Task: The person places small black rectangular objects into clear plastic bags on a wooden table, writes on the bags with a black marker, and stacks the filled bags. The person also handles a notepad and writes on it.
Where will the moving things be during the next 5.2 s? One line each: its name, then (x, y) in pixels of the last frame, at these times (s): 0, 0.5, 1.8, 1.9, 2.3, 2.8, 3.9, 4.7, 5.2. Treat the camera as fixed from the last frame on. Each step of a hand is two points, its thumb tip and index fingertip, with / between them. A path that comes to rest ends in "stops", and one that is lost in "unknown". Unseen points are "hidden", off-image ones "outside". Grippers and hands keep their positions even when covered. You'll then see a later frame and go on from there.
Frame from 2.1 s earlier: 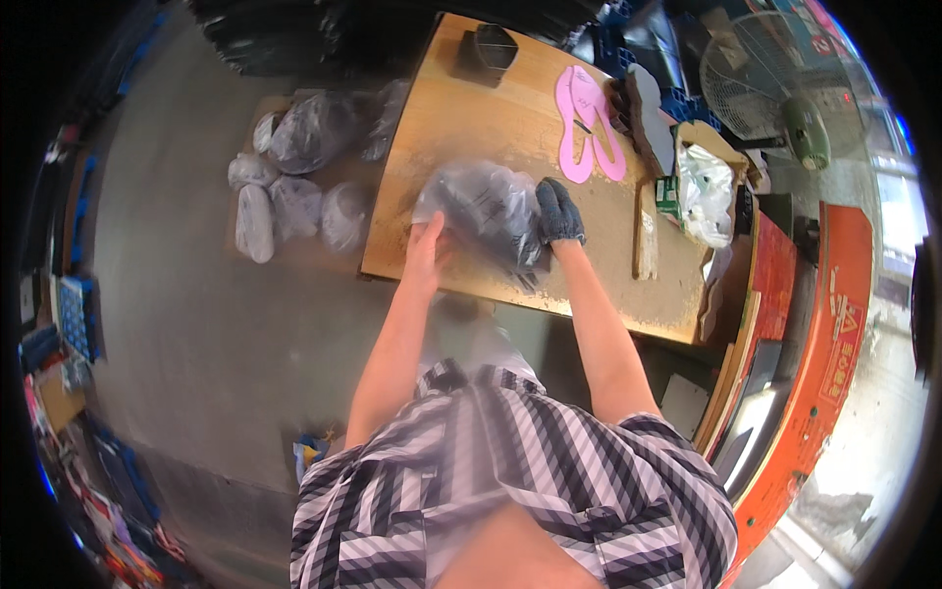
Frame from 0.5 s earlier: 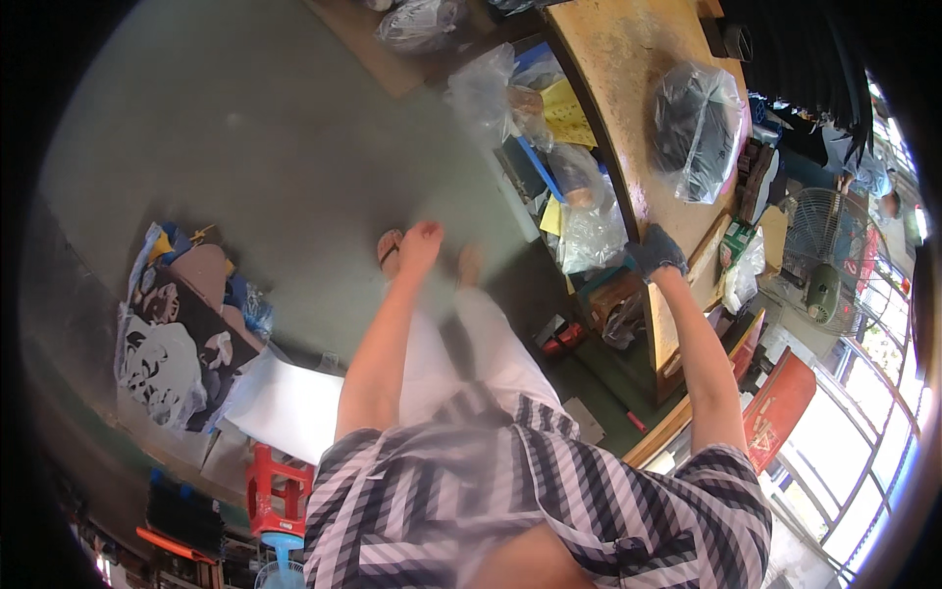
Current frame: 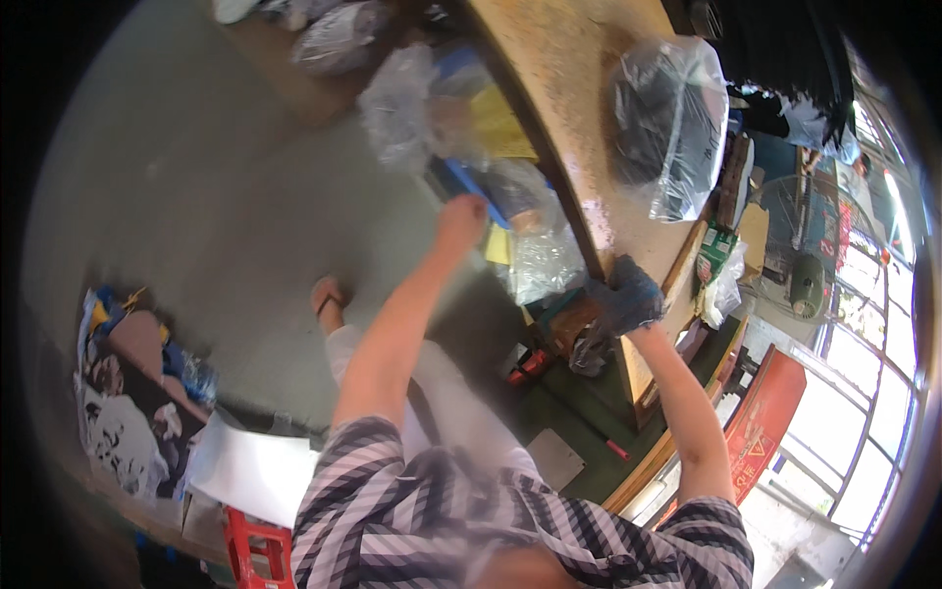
yellow and white paper notepad: (500, 125) (538, 120) (533, 331) (577, 348) (637, 408) (598, 496) (611, 486) (608, 444) (608, 444)
left hand: (484, 209)/(484, 203) (497, 163)/(498, 159) (564, 365)/(573, 354) (627, 382)/(631, 375) (706, 402)/(704, 402) (728, 300)/(724, 294) (734, 406)/(739, 393) (661, 515)/(658, 525) (642, 500)/(644, 503)
right hand: (591, 283)/(614, 278) (600, 290)/(629, 295) (613, 286)/(590, 271) (619, 327)/(607, 307) (670, 440)/(673, 430) (595, 527)/(588, 517) (644, 518)/(643, 520) (647, 531)/(653, 531) (635, 526)/(635, 527)

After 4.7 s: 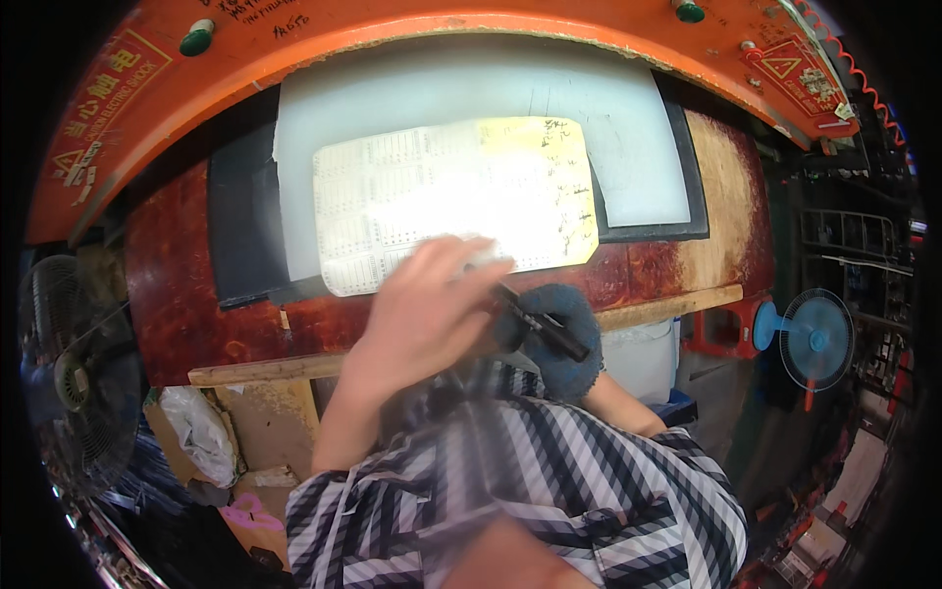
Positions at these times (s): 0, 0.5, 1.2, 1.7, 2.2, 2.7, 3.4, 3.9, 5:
black marker: (539, 322) (562, 294) (588, 261) (528, 236) (528, 234) (521, 248) (532, 238) (543, 237) (547, 242)
left hand: (461, 303)/(490, 269) (465, 348)/(469, 340) (458, 241)/(456, 232) (459, 240)/(452, 224) (456, 238)/(452, 223) (453, 233)/(452, 224) (458, 241)/(457, 225) stops
right hand: (521, 334)/(514, 306) (519, 372)/(524, 363) (577, 247)/(576, 237) (507, 227)/(508, 225) (498, 226)/(501, 227) (500, 228)/(504, 231) (512, 221)/(515, 221) (517, 222)/(521, 223) (522, 225)/(525, 227)

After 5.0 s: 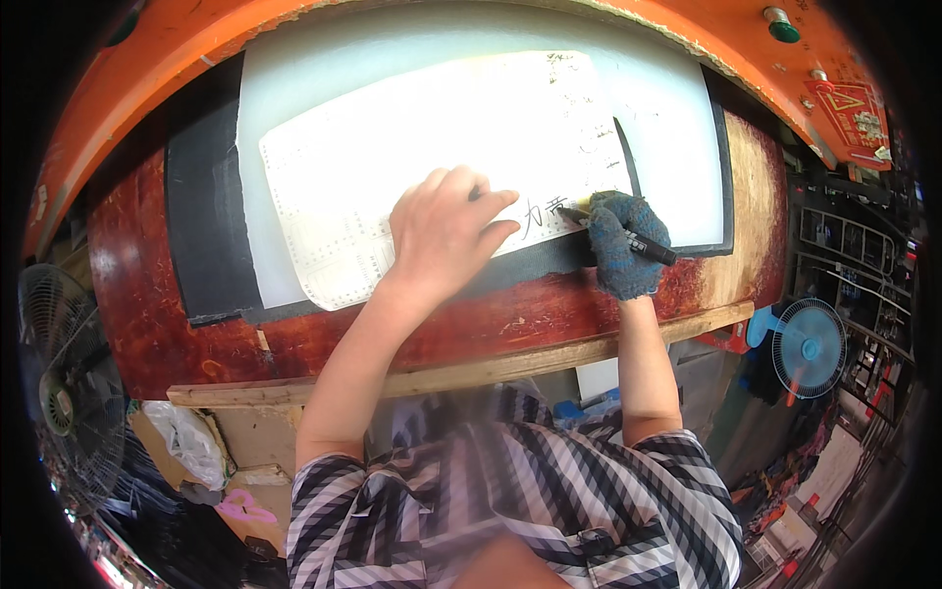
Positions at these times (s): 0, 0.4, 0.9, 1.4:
black marker: (618, 236) (620, 237) (617, 240) (658, 232)
left hand: (507, 225)/(509, 204) (506, 225)/(508, 204) (507, 223)/(506, 202) (488, 222)/(498, 145)
right hand: (590, 211)/(591, 212) (587, 214)/(589, 215) (593, 216)/(594, 217) (658, 213)/(642, 207)

